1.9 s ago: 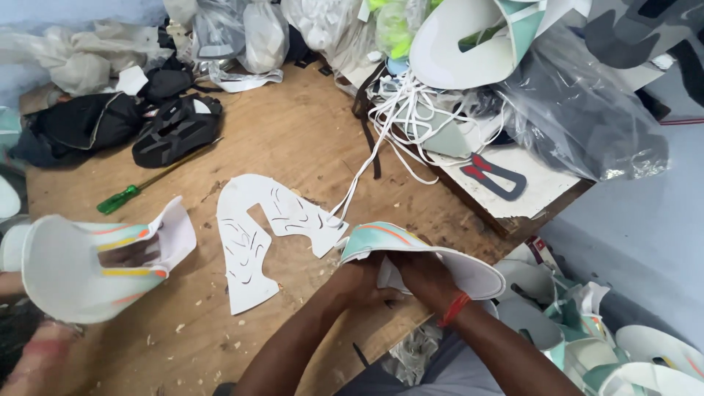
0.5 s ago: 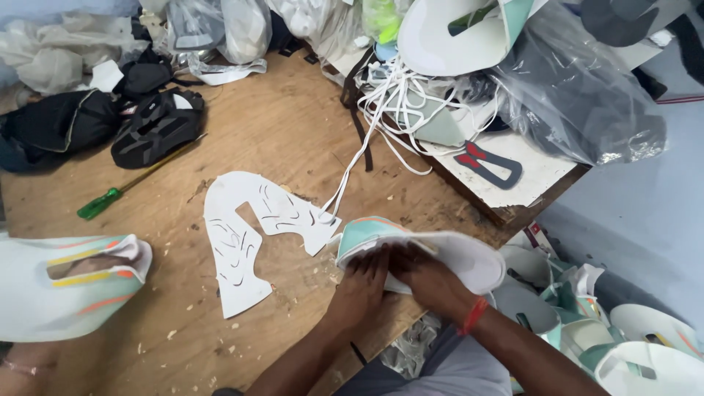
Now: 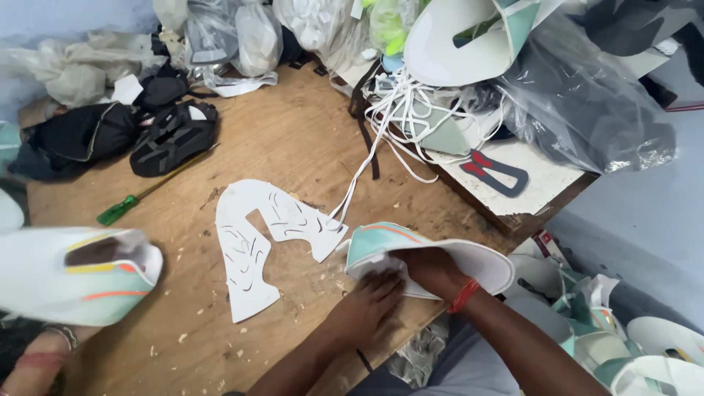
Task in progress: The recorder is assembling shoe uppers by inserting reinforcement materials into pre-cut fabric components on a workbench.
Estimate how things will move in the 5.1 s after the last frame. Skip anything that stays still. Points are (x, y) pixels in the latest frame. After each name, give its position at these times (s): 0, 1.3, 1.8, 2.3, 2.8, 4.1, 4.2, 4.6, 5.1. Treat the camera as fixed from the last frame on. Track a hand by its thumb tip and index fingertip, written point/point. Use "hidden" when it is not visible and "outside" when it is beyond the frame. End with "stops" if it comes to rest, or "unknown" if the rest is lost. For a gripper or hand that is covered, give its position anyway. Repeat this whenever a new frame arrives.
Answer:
white and mint shoe upper: (427, 257) (431, 261) (637, 354) (631, 351) (626, 348) stops
white and mint shoe upper: hidden (569, 135) (569, 135) (573, 129) (446, 276) (415, 314) (416, 300) (382, 262) (368, 246)
left hand: (401, 321)/(399, 283) (388, 272)/(378, 233) (482, 326)/(503, 296) (424, 302)/(419, 313) (389, 286)/(399, 249) (341, 237)/(338, 219) (331, 222)/(323, 205) (400, 331)/(407, 333) (399, 285)/(404, 275)
right hand: (403, 262)/(388, 253) (378, 308)/(375, 272) (451, 259)/(469, 246) (606, 162)/(647, 136) (466, 271)/(491, 236) (465, 299)/(448, 267) (463, 289)/(447, 255) (439, 244)/(429, 239) (401, 261)/(402, 262)

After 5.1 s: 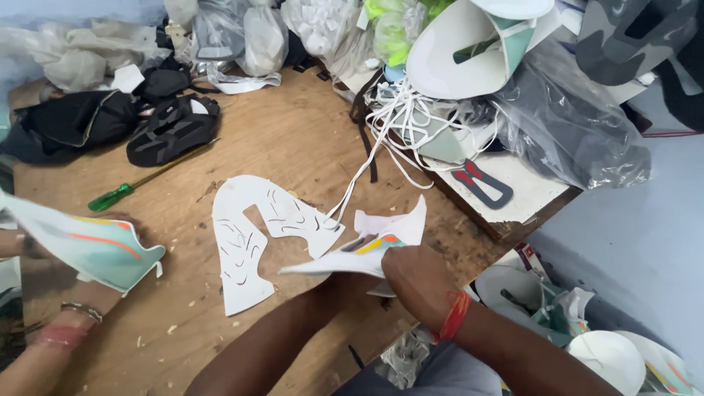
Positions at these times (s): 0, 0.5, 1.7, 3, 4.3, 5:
white and mint shoe upper: (365, 253) (370, 264) (370, 239) (372, 228) (391, 248) (412, 223)
left hand: (391, 295)/(397, 285) (381, 283)/(381, 268) (365, 270)/(368, 256) (376, 252)/(369, 235) (416, 268)/(400, 238) (408, 274)/(403, 248)
right hand: (396, 270)/(396, 270) (414, 270)/(416, 268) (389, 275)/(377, 257) (387, 259)/(376, 244) (375, 265)/(374, 245) (393, 246)/(388, 238)

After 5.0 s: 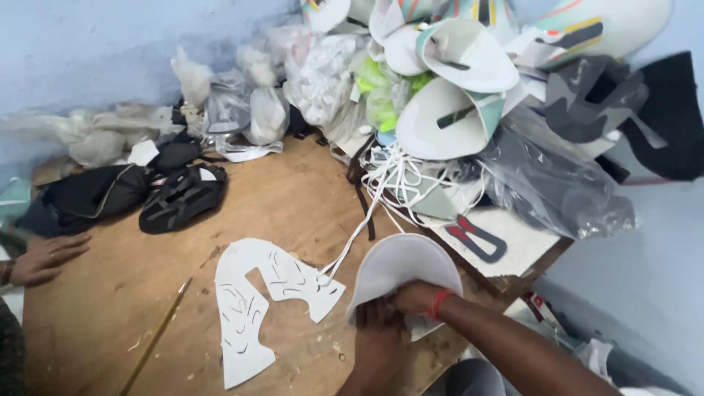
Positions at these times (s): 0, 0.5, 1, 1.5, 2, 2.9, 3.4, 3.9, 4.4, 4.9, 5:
white and mint shoe upper: (403, 275) (397, 315) (399, 307) (375, 288) (374, 311) (382, 303) (388, 324) (398, 311) (401, 300) (338, 324) (350, 325)
left hand: (403, 328)/(397, 301) (395, 336)/(395, 316) (396, 339)/(394, 322) (381, 313)/(380, 299) (374, 323)/(376, 323) (373, 312)/(375, 306) (399, 319)/(404, 308) (400, 333)/(412, 307) (408, 331)/(408, 318) (357, 312)/(359, 305) (361, 319)/(364, 305)
right hand: (388, 299)/(383, 291) (392, 315)/(385, 306) (401, 321)/(400, 313) (394, 347)/(384, 327) (398, 324)/(389, 305) (395, 331)/(387, 304) (395, 333)/(378, 307) (406, 333)/(398, 317) (393, 323)/(387, 303) (377, 336)/(370, 311) (381, 340)/(374, 314)

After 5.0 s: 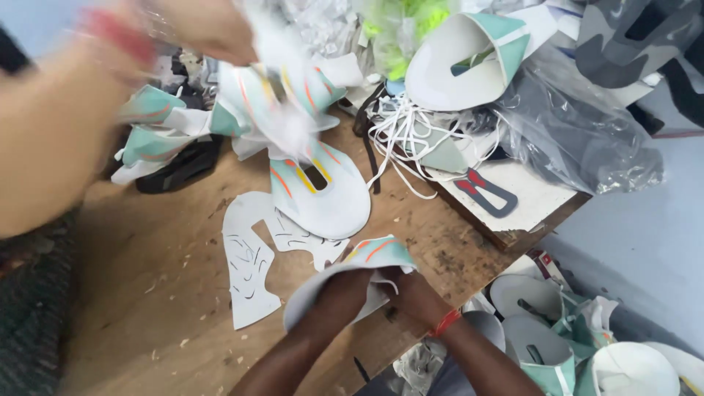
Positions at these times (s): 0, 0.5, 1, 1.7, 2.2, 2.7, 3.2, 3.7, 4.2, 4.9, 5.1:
white and mint shoe upper: (352, 275) (343, 274) (345, 275) (343, 287) (346, 288) (319, 300) (381, 266) (388, 270) (393, 277) (403, 272) (398, 279)
left hand: (364, 269)/(367, 257) (367, 259)/(367, 248) (375, 251)/(375, 239) (360, 288)/(360, 277) (371, 320)/(365, 288) (391, 326)/(395, 300) (358, 299)/(359, 253) (357, 291)/(357, 255) (349, 285)/(361, 263) (350, 298)/(367, 269) (353, 299)/(369, 273)
right hand: (382, 289)/(376, 265) (393, 281)/(383, 260) (407, 291)/(414, 289) (368, 324)/(373, 275) (365, 298)/(362, 284) (352, 263)/(342, 245) (373, 305)/(360, 283) (366, 272)/(357, 253) (365, 283)/(360, 260) (370, 263)/(376, 249) (373, 274)/(371, 258)

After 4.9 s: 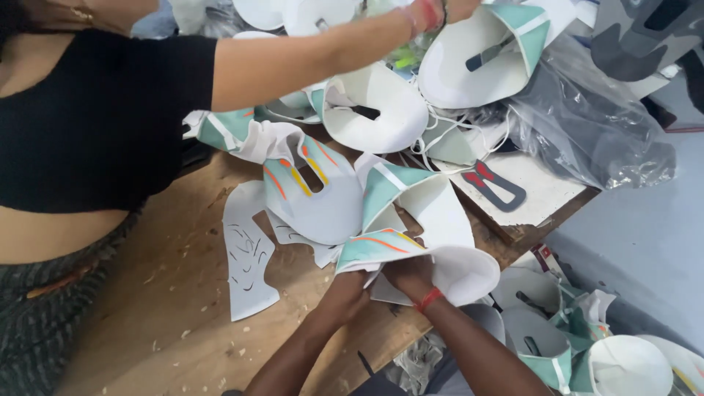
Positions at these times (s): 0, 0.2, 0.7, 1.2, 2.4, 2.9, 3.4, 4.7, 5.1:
white and mint shoe upper: (416, 264) (411, 271) (415, 278) (413, 286) (479, 290) (527, 325) (587, 369) stops
white and mint shoe upper: (414, 209) (414, 209) (414, 209) (414, 209) (414, 209) (430, 217) (416, 305) (452, 345) (445, 348)
left hand: (365, 289)/(382, 260) (368, 290)/(384, 264) (376, 307)/(378, 278) (382, 324)/(382, 286) (422, 293)/(423, 278) (376, 206)/(368, 205) (343, 289)/(350, 284) (388, 271)/(413, 250) (388, 271)/(405, 265)
right hand: (383, 255)/(389, 241) (387, 266)/(385, 249) (398, 293)/(388, 267) (394, 323)/(383, 306) (373, 330)/(368, 316) (376, 326)/(374, 313) unknown

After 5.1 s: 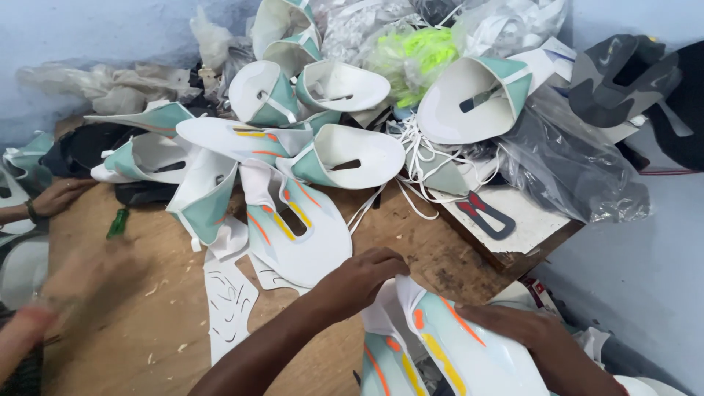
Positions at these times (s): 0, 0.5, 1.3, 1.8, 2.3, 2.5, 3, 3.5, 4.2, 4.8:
white and mint shoe upper: (442, 349) (439, 354) (457, 367) (458, 367) (450, 350) (428, 328) (379, 285) (350, 260) (392, 261) (373, 291)
left hand: (387, 281)/(404, 276) (384, 293)/(395, 288) (379, 298)/(399, 279) (393, 299)/(402, 287) (357, 261)/(379, 230) (360, 228)/(374, 198) (381, 325)/(389, 319) (381, 266)/(385, 267) (385, 255)/(391, 250) (379, 278)/(382, 260)
right hand: (485, 337)/(460, 312) (472, 339)/(445, 310) (475, 328)/(457, 323) (487, 344)/(467, 320) (481, 320)/(458, 292) (466, 306)/(446, 263) (437, 274)/(430, 270) (389, 307)/(387, 299) (395, 299)/(390, 288) (388, 302)/(381, 285)

